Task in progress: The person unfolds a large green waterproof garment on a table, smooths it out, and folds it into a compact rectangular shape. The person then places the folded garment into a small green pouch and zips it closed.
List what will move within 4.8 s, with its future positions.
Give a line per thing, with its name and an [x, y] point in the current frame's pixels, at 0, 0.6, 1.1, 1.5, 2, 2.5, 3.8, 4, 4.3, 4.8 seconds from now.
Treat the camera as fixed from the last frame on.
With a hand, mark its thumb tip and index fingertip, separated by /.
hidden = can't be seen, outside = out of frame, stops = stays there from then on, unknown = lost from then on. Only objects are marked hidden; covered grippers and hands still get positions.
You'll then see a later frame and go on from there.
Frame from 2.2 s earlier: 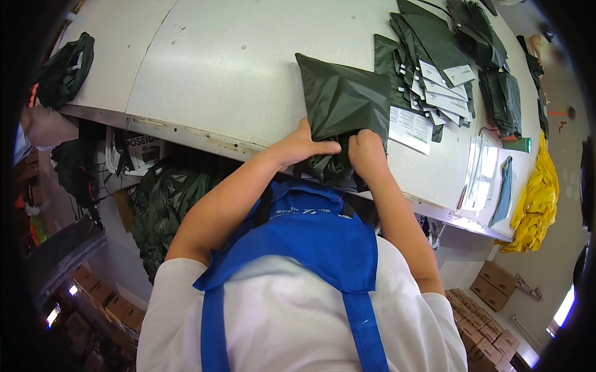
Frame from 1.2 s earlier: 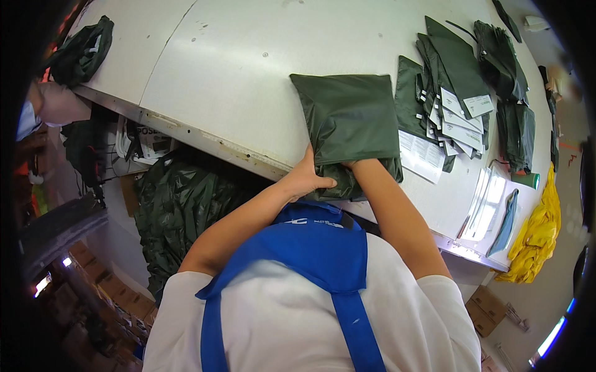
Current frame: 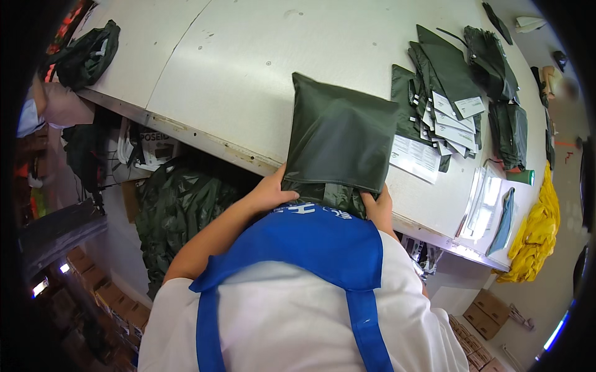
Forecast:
green zippered pouch with printed front: [339, 139] [360, 191] [368, 192] [373, 190] [376, 192] [378, 192] [365, 197] [367, 191] [364, 181] [359, 178]
folded green waterproof garment: [333, 195] [338, 151] [350, 165] [353, 162] [353, 162] [356, 165] [348, 175] [348, 178] [344, 186] [339, 187]
left hand: [299, 197]/[295, 159] [337, 140]/[335, 127] [345, 164]/[344, 148] [344, 145]/[338, 146] [342, 139]/[341, 139] [356, 147]/[359, 153] [348, 141]/[346, 138] [351, 141]/[349, 137] [351, 142]/[348, 142] [338, 149]/[338, 143]
right hand: [364, 188]/[371, 181] [370, 139]/[385, 121] [359, 140]/[370, 122] [365, 143]/[369, 124] [364, 144]/[368, 129] [371, 148]/[370, 133] [364, 152]/[366, 138] [366, 146]/[370, 138] [359, 138]/[365, 137] [365, 133]/[374, 133]

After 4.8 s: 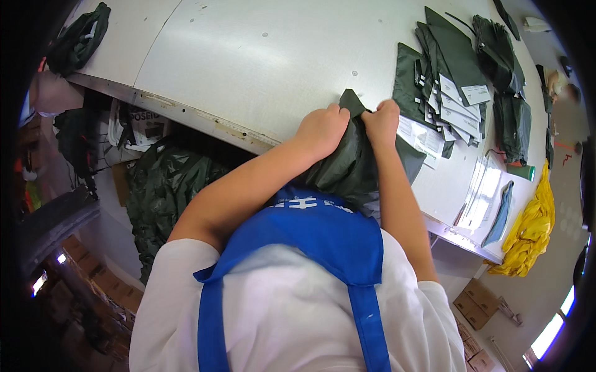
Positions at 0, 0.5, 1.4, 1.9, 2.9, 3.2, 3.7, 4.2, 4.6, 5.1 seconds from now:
green zippered pouch with printed front: [359, 158] [372, 144] [368, 140] [365, 138] [367, 134] [368, 137] [371, 142] [371, 146] [371, 149] [368, 137]
folded green waterproof garment: [337, 167] [335, 137] [337, 145] [336, 145] hidden hidden hidden hidden hidden hidden
left hand: [337, 126]/[338, 120] [329, 112]/[326, 107] [320, 148]/[313, 147] [319, 151]/[311, 150] [335, 113]/[329, 109] [339, 127]/[334, 126] [349, 134]/[345, 130] [341, 132]/[339, 129] [341, 132]/[340, 127] [330, 160]/[326, 156]
right hand: [366, 110]/[376, 111] [323, 168]/[330, 135] [335, 160]/[332, 140] [330, 160]/[333, 138] [328, 129]/[338, 104] [325, 141]/[329, 124] [339, 156]/[353, 119] [329, 190]/[326, 186] [328, 193]/[326, 189] [345, 165]/[345, 161]

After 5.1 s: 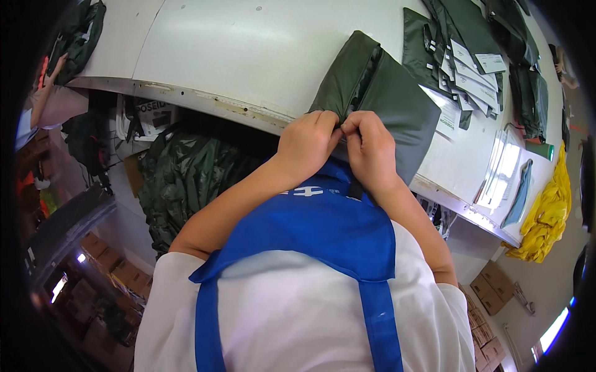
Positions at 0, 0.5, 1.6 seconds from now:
green zippered pouch with printed front: [376, 102] [366, 117] [425, 266]
left hand: [337, 130]/[332, 125] [324, 158]/[317, 155] [411, 267]/[430, 260]
right hand: [353, 135]/[352, 129] [366, 75]/[367, 71] [424, 297]/[431, 290]

